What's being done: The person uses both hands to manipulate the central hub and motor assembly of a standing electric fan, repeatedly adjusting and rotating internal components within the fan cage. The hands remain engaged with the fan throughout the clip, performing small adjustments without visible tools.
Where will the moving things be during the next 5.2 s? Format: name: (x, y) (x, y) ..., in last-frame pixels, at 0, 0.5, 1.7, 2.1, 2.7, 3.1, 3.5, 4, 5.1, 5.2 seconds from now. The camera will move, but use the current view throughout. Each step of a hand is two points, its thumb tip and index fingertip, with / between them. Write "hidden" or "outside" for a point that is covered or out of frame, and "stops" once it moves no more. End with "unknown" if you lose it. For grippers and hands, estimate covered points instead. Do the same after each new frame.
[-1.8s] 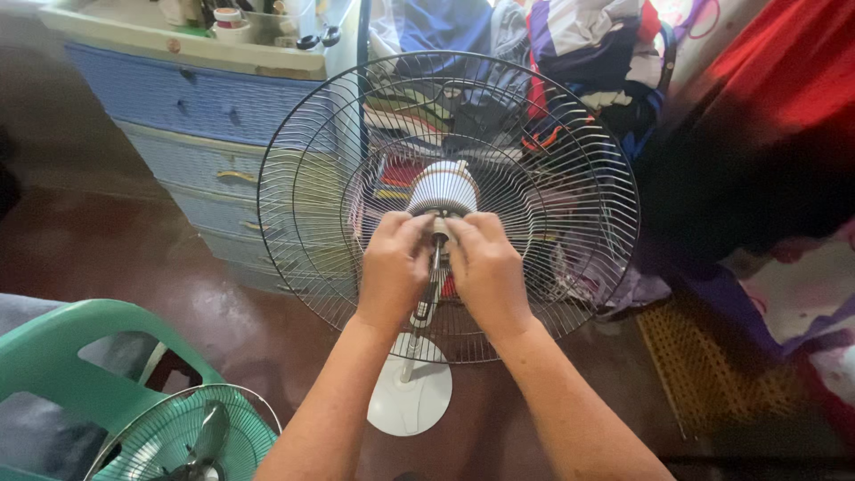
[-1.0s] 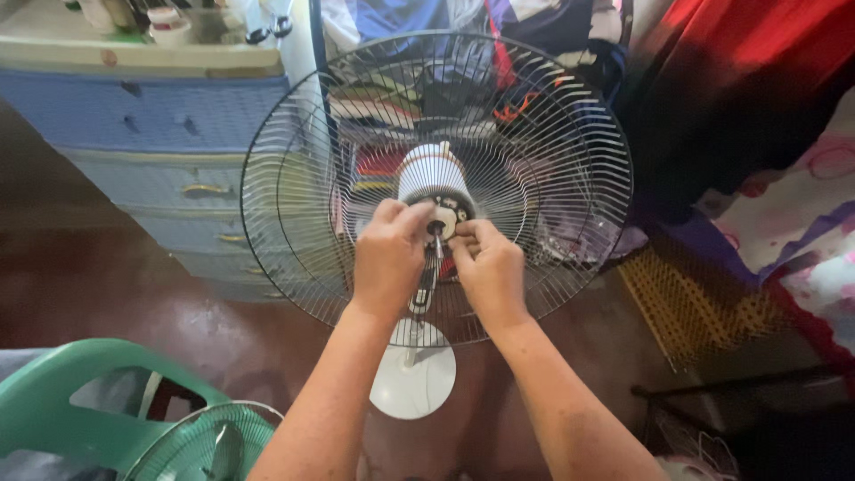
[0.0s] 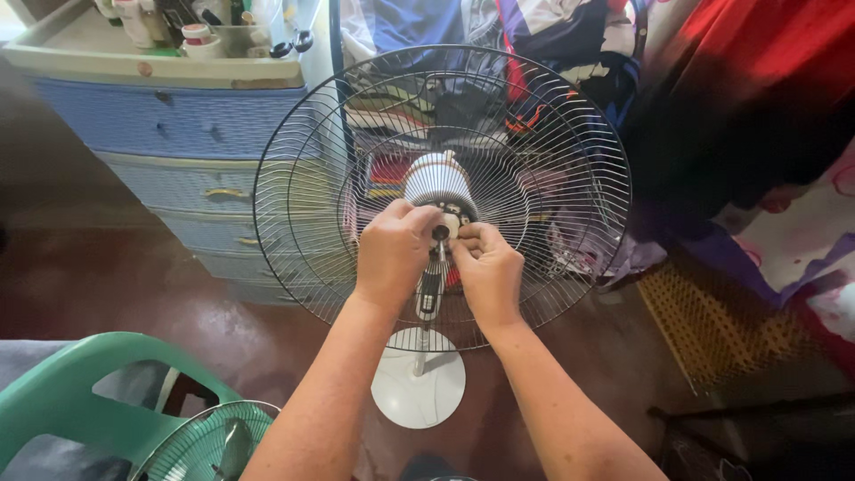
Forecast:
right hand: (452, 239)/(459, 230) (455, 235)/(459, 225) (460, 231)/(464, 224) (454, 233)/(460, 219) (459, 229)/(458, 215) (453, 229)/(455, 214) (449, 244)/(462, 221) (447, 239)/(449, 213) (456, 238)/(458, 230) (454, 232)/(458, 223)

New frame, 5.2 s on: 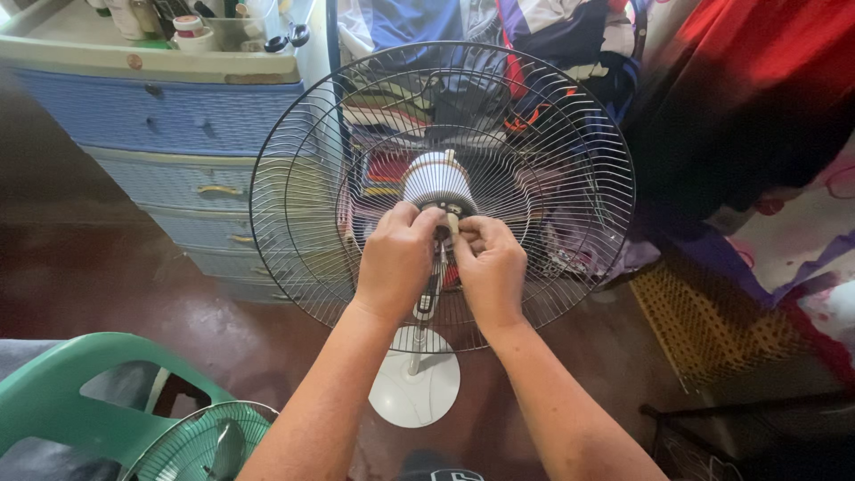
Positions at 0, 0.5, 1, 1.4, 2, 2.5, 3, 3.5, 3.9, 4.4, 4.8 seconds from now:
left hand: (430, 232)/(438, 213) (429, 229)/(433, 214) (440, 235)/(449, 220) (437, 234)/(444, 221) (439, 230)/(441, 226) (438, 230)/(445, 223) (434, 221)/(439, 209) (444, 233)/(449, 225) (442, 228)/(445, 224) (453, 229)/(456, 226) (443, 234)/(450, 224)
right hand: (457, 235)/(461, 225) (460, 235)/(470, 222) (454, 248)/(450, 246) (458, 245)/(458, 240) (470, 250)/(470, 247) (466, 245)/(466, 241) (472, 247)/(476, 241) (467, 244)/(465, 239) (465, 240)/(466, 235) (463, 248)/(461, 246) (467, 241)/(464, 237)

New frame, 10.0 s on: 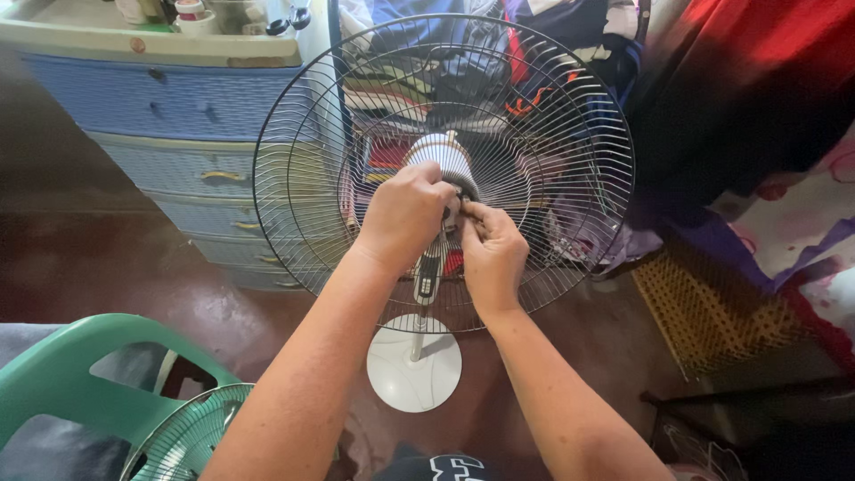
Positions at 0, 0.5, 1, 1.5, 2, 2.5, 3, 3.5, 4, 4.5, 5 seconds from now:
right hand: (465, 220)/(467, 206) (463, 212)/(464, 201) (468, 229)/(468, 225) (462, 218)/(458, 215) (467, 222)/(468, 221) (461, 223)/(458, 218) (460, 224)/(459, 220) (461, 228)/(459, 221) (458, 223)/(458, 219) stops

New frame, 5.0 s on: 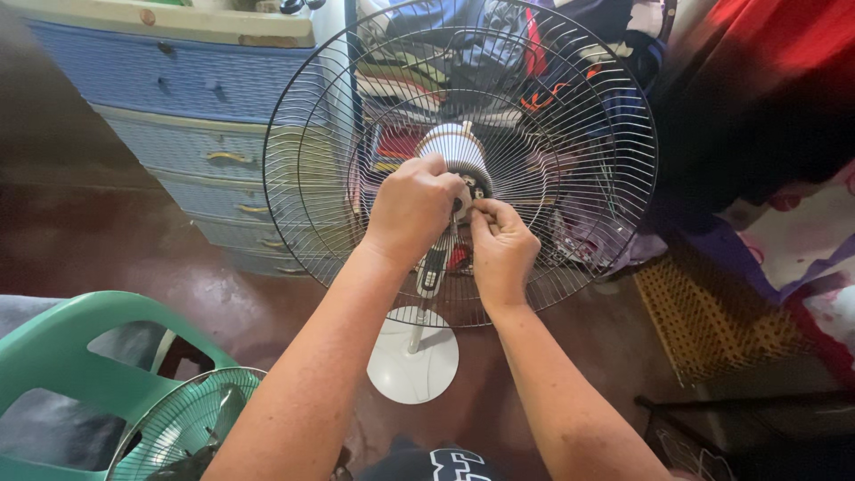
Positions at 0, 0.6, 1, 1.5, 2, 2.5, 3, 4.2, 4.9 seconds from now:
right hand: (474, 210)/(473, 203) (466, 226)/(469, 209) (471, 217)/(470, 202) (460, 232)/(460, 223) (464, 219)/(460, 214) (478, 212)/(480, 197) (467, 198)/(468, 186) (468, 220)/(469, 212) (470, 198)/(469, 186)

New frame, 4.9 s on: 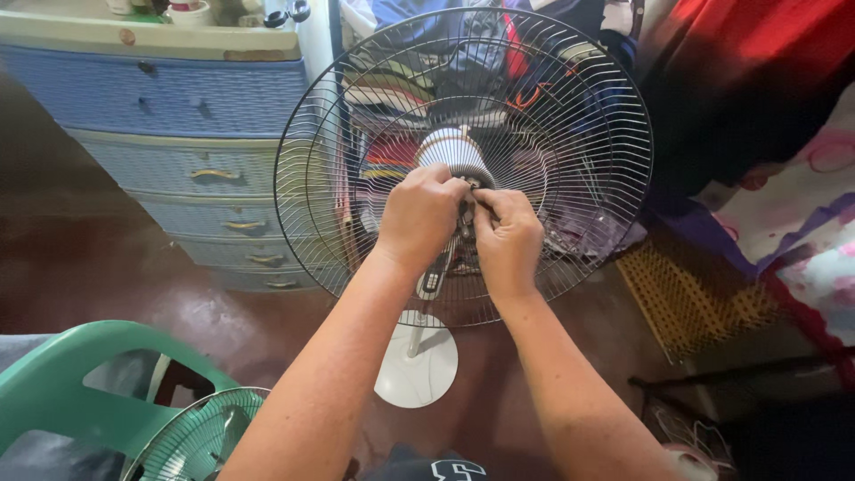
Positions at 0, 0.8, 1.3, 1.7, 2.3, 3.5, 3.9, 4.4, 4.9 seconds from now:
left hand: (458, 198)/(459, 196) (444, 202)/(442, 195) (445, 198)/(442, 189) (451, 201)/(458, 193) (451, 200)/(455, 194) (460, 206)/(460, 205) (455, 203)/(459, 200) (443, 192)/(444, 186) (440, 206)/(437, 200)
right hand: (478, 202)/(477, 191) (476, 212)/(481, 199) (481, 213)/(485, 202) (475, 208)/(479, 200) (484, 213)/(487, 207) (472, 224)/(471, 217) (471, 218)/(472, 214) (477, 219)/(493, 202) (452, 225)/(465, 186)

